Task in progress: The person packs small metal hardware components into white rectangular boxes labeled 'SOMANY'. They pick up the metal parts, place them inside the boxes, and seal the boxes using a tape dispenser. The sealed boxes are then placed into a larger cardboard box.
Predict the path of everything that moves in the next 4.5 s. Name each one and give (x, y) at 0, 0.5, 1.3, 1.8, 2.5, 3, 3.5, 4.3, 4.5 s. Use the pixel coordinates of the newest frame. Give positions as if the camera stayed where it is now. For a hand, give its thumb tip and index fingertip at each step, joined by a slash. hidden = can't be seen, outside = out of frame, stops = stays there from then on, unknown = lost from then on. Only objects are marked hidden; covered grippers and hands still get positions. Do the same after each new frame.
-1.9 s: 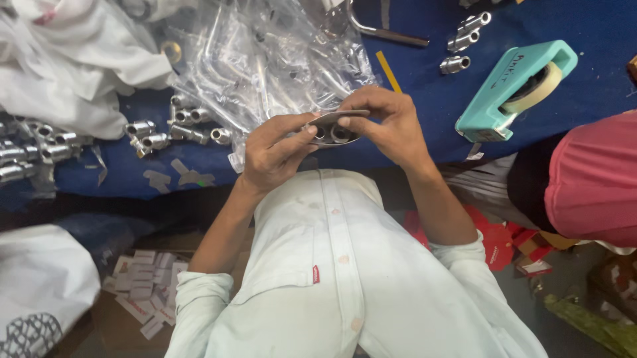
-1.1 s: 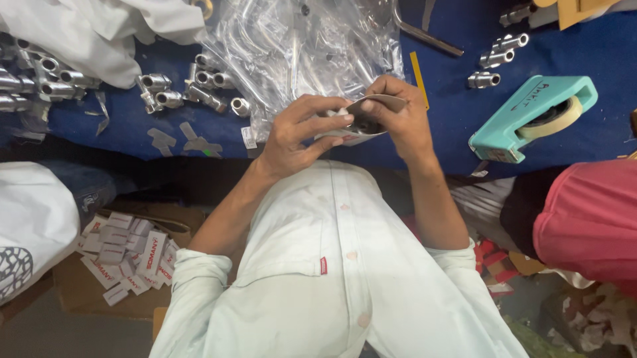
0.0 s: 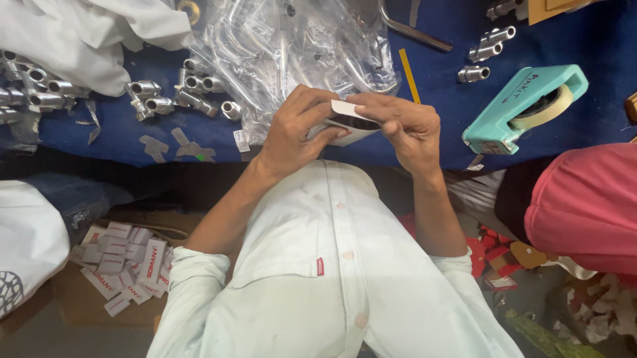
white SOMANY box: (348, 121) (340, 119) (322, 127) (363, 123) (360, 127) (360, 128) (372, 123) (376, 133) (374, 130)
left hand: (345, 134)/(341, 112) (345, 125)/(336, 94) (358, 133)/(355, 119) (414, 140)/(425, 131) (406, 143)/(423, 134) (410, 139)/(430, 129) (415, 127)/(424, 116) (415, 135)/(425, 128) (411, 135)/(421, 128)
right hand: (373, 130)/(364, 113) (357, 116)/(355, 100) (452, 148)/(474, 120) (470, 150)/(494, 162) (505, 122)/(490, 122) (482, 139)/(469, 135) (463, 155)/(445, 154) (456, 126)/(421, 143) (425, 125)/(405, 144)

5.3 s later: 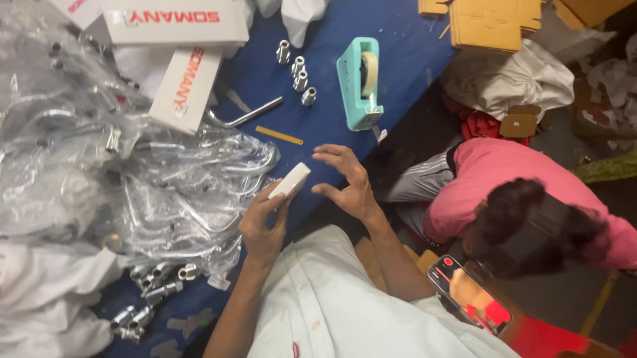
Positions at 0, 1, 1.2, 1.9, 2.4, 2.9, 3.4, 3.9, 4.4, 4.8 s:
white SOMANY box: (290, 183) (231, 243) (249, 331) outside stops
white SOMANY box: (186, 87) (186, 87) (186, 87) (186, 87) (186, 87) (186, 87) (186, 87) (187, 179) (212, 250) (208, 271)
left hand: (290, 199)/(282, 193) (266, 303)/(258, 297) outside outside outside (155, 336)/(163, 333) (154, 243)/(132, 233) (168, 280)/(127, 253) (212, 302)/(202, 284) (215, 313)/(204, 292)
right hand: (313, 189)/(315, 159) (257, 297)/(245, 289) (260, 330)/(252, 325) outside/(235, 356) outside (205, 307)/(199, 304) (209, 271)/(201, 271) (220, 259)/(213, 236) (184, 268)/(174, 236) (194, 204)/(203, 213)

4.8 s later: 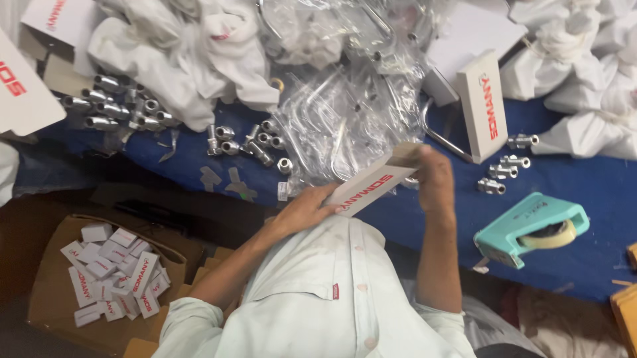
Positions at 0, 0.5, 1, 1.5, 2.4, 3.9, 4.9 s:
white SOMANY box: (373, 185) (383, 201) stops
white SOMANY box: (485, 105) (479, 103) (504, 103) stops
chrome spout in plastic bag: (363, 18) (325, 8) (359, 2) (416, 101) (443, 109) (420, 148) (440, 178)
left hand: (341, 208)/(345, 188) (274, 26)/outside outside (408, 117)/(415, 57) (408, 149)/(404, 153) (433, 204)/(447, 183) (414, 173)/(430, 154)
right hand: (426, 149)/(410, 156) (462, 129)/(501, 111) (520, 189)/(528, 152) (440, 109)/(442, 83) (455, 142)/(502, 90) (500, 68)/(498, 73) (538, 135)/(529, 179)

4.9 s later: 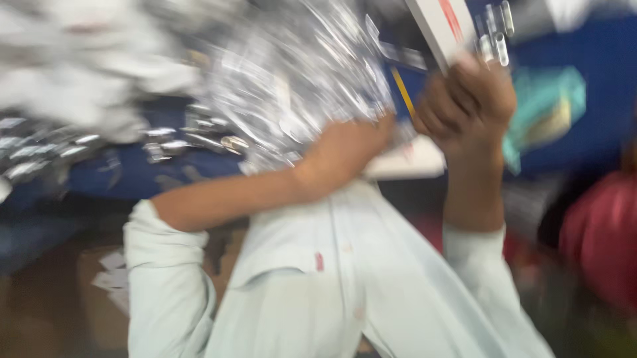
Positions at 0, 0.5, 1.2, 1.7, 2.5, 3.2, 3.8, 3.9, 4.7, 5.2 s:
white SOMANY box: (403, 159) (430, 158) (408, 152) (391, 160) (398, 150) (411, 152) (408, 151) (419, 156) (460, 147) (474, 151)
chrome spout in plastic bag: (408, 129) (482, 156) (501, 138) (442, 137) (420, 137) hidden hidden hidden hidden hidden
small chrome fitting: (469, 100) (469, 100) (469, 100) (469, 100) (469, 100) (463, 83) (433, 143) (435, 149) (458, 153) (452, 154)
left hand: (374, 141)/(383, 114) (443, 177)/(444, 126) (405, 146)/(437, 110) (385, 157)/(399, 117) (390, 162)/(405, 120) (394, 161)/(401, 146) (398, 160)/(398, 145) (402, 160)/(400, 148) (424, 164)/(435, 157) (430, 150)/(461, 144)
right hand: (473, 66)/(482, 117) outside/(575, 188) outside/(614, 226) (552, 131)/(518, 158) (410, 148)/(429, 135) (453, 81)/(481, 73) (437, 162)/(451, 139) (445, 162)/(457, 139) (462, 167)/(477, 152) (451, 169)/(469, 155)

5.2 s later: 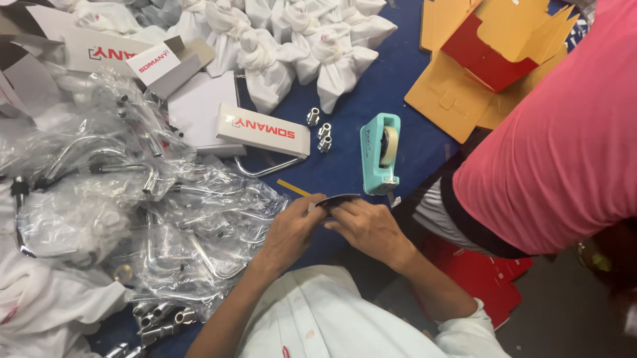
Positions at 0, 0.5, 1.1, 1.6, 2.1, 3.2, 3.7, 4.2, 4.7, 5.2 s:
white SOMANY box: (333, 207) (336, 219) (324, 221) (319, 219) (324, 213) (413, 154) (403, 147) (352, 154) (376, 152) (397, 161)
left hand: (312, 223)/(324, 207) (322, 225)/(327, 208) (325, 213)/(326, 198) (316, 205)/(315, 189) (325, 212)/(323, 200) (332, 207)/(327, 199) (331, 201)/(327, 193) (330, 209)/(326, 189) (326, 207)/(334, 178) (325, 211)/(330, 185)
right hand: (332, 227)/(335, 210) (346, 209)/(342, 200) (333, 212)/(327, 195) (332, 204)/(328, 191) (330, 219)/(329, 197) (400, 194)/(395, 195) (391, 210)/(384, 212) (341, 189)/(337, 212) (331, 200)/(335, 204) (337, 217)/(349, 190)

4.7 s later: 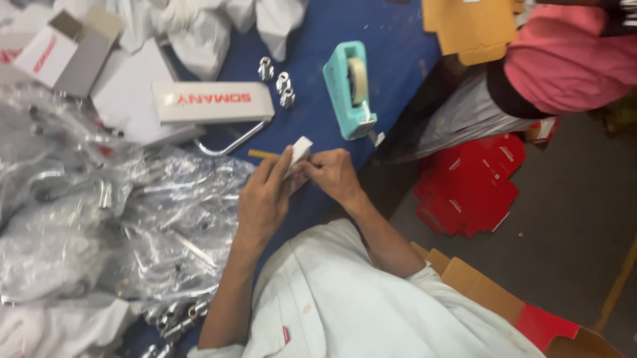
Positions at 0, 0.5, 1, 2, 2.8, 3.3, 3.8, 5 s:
white SOMANY box: (298, 157) (304, 170) (243, 204) outside outside outside stops
left hand: (292, 179)/(291, 147) (292, 182)/(289, 156) (264, 212)/(245, 198) outside outside (284, 335)/(294, 324) (260, 285)/(266, 279) (172, 281)/(171, 272)
right hand: (298, 166)/(304, 168) (311, 179)/(317, 147) (282, 208)/(281, 186) (305, 261)/(313, 258) outside (290, 353)/(282, 353) (270, 254)/(265, 253) (272, 170)/(269, 172)

